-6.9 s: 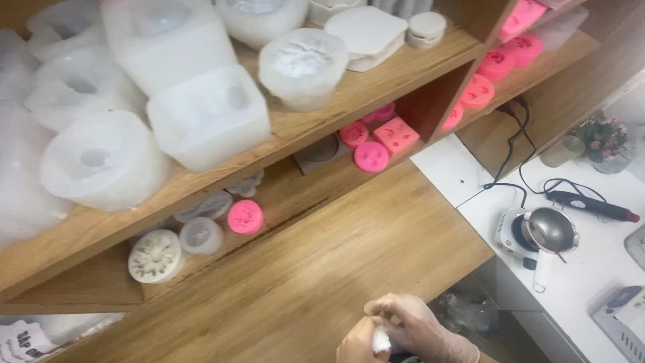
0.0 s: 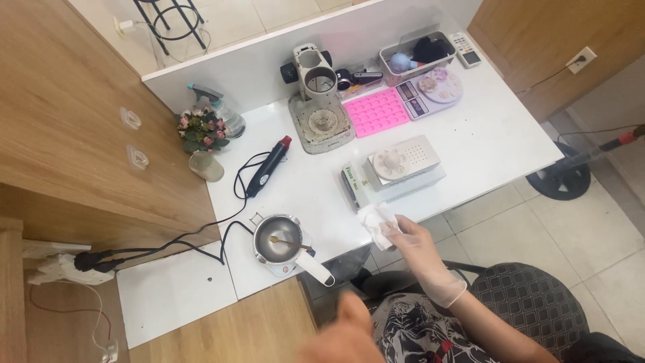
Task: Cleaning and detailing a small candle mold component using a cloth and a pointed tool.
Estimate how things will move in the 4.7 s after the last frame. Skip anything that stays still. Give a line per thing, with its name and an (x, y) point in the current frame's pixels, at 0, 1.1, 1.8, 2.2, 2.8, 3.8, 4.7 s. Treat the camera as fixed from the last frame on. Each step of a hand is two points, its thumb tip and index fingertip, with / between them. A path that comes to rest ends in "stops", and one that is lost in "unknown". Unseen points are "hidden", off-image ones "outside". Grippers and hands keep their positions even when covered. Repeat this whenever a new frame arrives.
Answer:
white tissue cloth: (378, 224) (324, 267) (398, 178) (397, 182) (383, 216) (379, 245) (373, 209)
small white wax candle piece: (389, 160) (389, 160) (389, 160) (389, 160) (389, 160) (393, 161) (407, 167)
right hand: (385, 226)/(379, 220) (382, 255)/(368, 228) (398, 179)/(382, 185) (398, 185)/(385, 190) (392, 207)/(384, 219) (396, 169)/(395, 157) (414, 184)/(402, 168)

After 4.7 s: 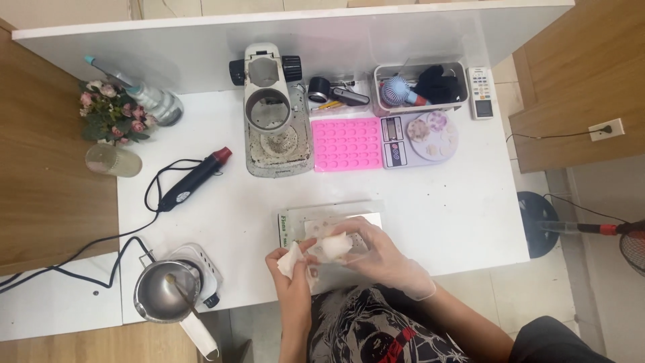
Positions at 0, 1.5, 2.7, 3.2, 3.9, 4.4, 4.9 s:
white tissue cloth: (291, 261) (333, 227) (295, 263) (281, 304) (270, 311) (263, 308) (230, 316)
small white wax candle piece: (336, 245) (345, 220) (295, 255) (280, 298) (270, 307) (264, 304) (227, 317)
yellow sculpting tool with white tips: (328, 105) (328, 105) (328, 105) (328, 105) (342, 89) (371, 72) (299, 244)
left hand: (302, 256)/(293, 247) (320, 225)/(331, 214) (275, 260)/(288, 246) (266, 299)/(276, 280) (249, 312)/(263, 293) (245, 309)/(258, 290) (209, 331)/(223, 303)
right hand: (340, 261)/(335, 233) (351, 227)/(343, 195) (331, 104)/(337, 104) (333, 105)/(335, 103) (342, 89)/(343, 86) (378, 42)/(380, 53) (335, 175)/(327, 213)

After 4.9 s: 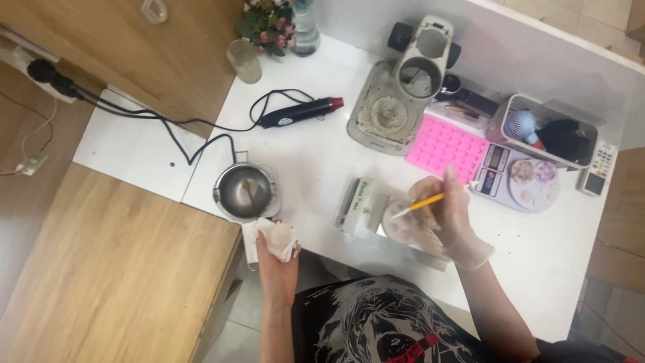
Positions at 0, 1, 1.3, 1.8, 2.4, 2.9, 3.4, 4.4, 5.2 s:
white tissue cloth: (274, 238) (220, 214) (219, 212) (223, 212) (227, 210) (227, 209) (227, 211) stops
small white wax candle piece: (279, 236) (228, 211) (226, 209) (230, 209) (233, 208) stops
yellow sculpting tool with white tips: (425, 202) (269, 257) (275, 259) (257, 251) (266, 238) (261, 234) (257, 236) (255, 249) (258, 263)
left hand: (253, 240)/(273, 224) (219, 219)/(226, 203) (222, 217)/(224, 202) (227, 217)/(223, 205) (229, 215)/(222, 200) (231, 214)/(223, 200) (231, 214)/(225, 201) (224, 210)/(225, 199) (231, 218)/(233, 192)
right hand: (453, 168)/(427, 196) (236, 235)/(242, 230) (247, 235)/(246, 226) (236, 233)/(232, 220) (235, 219)/(240, 215) (232, 215)/(238, 215) (228, 216)/(233, 212) (235, 234)/(234, 219) (230, 235)/(233, 228)

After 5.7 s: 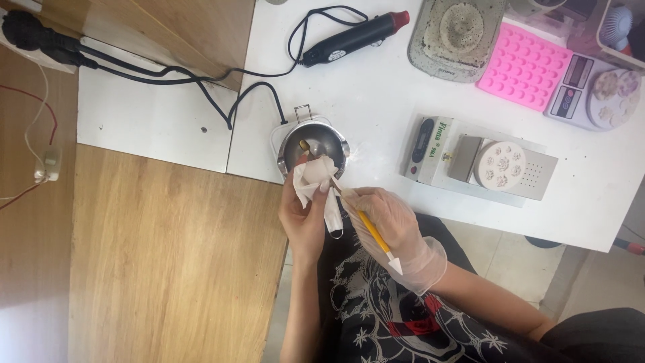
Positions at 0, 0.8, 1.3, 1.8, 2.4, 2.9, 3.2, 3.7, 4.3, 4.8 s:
white tissue cloth: (309, 179) (308, 176) (301, 173) (305, 177) (308, 179) (307, 181) (305, 182) (312, 175) (335, 173) (329, 171)
small white wax candle piece: (319, 169) (315, 166) (315, 163) (318, 164) (321, 169) (320, 171) (317, 171) (324, 167) (332, 161) (323, 162)
yellow sculpting tool with white tips: (370, 228) (375, 175) (387, 177) (370, 210) (378, 227) (370, 216) (375, 203) (373, 200) (382, 203) (378, 210)
left hand: (323, 184)/(305, 158) (319, 181)/(298, 159) (320, 176)/(304, 153) (323, 173)/(308, 152) (320, 176)/(317, 160) (318, 179)/(316, 166) (312, 180)/(313, 167) (322, 174)/(315, 158) stops
right hand: (349, 213)/(352, 200) (345, 168)/(347, 170) (360, 171)/(361, 174) (348, 199)/(349, 184) (352, 210)/(358, 197) (346, 201)/(350, 190) (345, 190)/(350, 186) (350, 182)/(355, 180) (358, 182)/(367, 179) (351, 192)/(358, 186)

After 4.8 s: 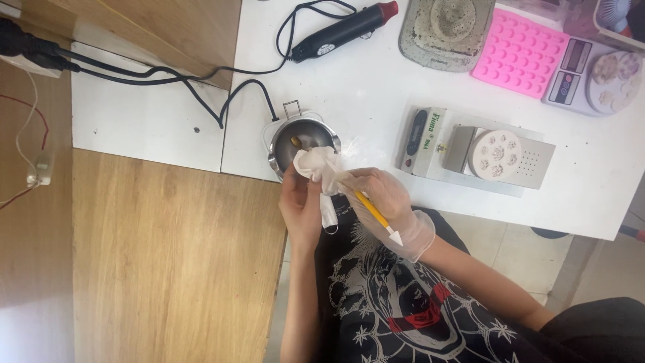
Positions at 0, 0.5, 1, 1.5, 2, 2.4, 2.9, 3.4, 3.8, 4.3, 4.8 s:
white tissue cloth: (322, 169) (315, 173) (316, 179) (315, 186) (313, 181) (312, 177) (312, 175) (314, 171) (319, 173) (322, 169) (320, 164)
small white wax candle piece: (315, 160) (311, 166) (311, 172) (309, 176) (308, 181) (308, 179) (307, 177) (308, 175) (313, 179) stops
yellow sculpting tool with white tips: (369, 207) (362, 210) (364, 210) (357, 205) (359, 221) (354, 211) (355, 209) (359, 208) (362, 204) (364, 201) (361, 184)
left hand: (318, 177)/(305, 157) (307, 176)/(305, 159) (299, 178)/(308, 163) (295, 175)/(303, 166) (288, 168)/(310, 164) (293, 168)/(313, 165) (292, 169)/(310, 160) (291, 166)/(308, 159) (298, 164)/(316, 163) (304, 162)/(326, 170) (304, 163)/(324, 171)
right hand: (342, 190)/(347, 183) (336, 191)/(339, 183) (338, 193)/(341, 188) (334, 190)/(333, 180) (337, 207)/(329, 191) (328, 201)/(323, 187) (330, 197)/(326, 183) (331, 196)/(330, 183) (331, 194)/(330, 182) (335, 191)/(331, 182) (333, 179)/(339, 174)

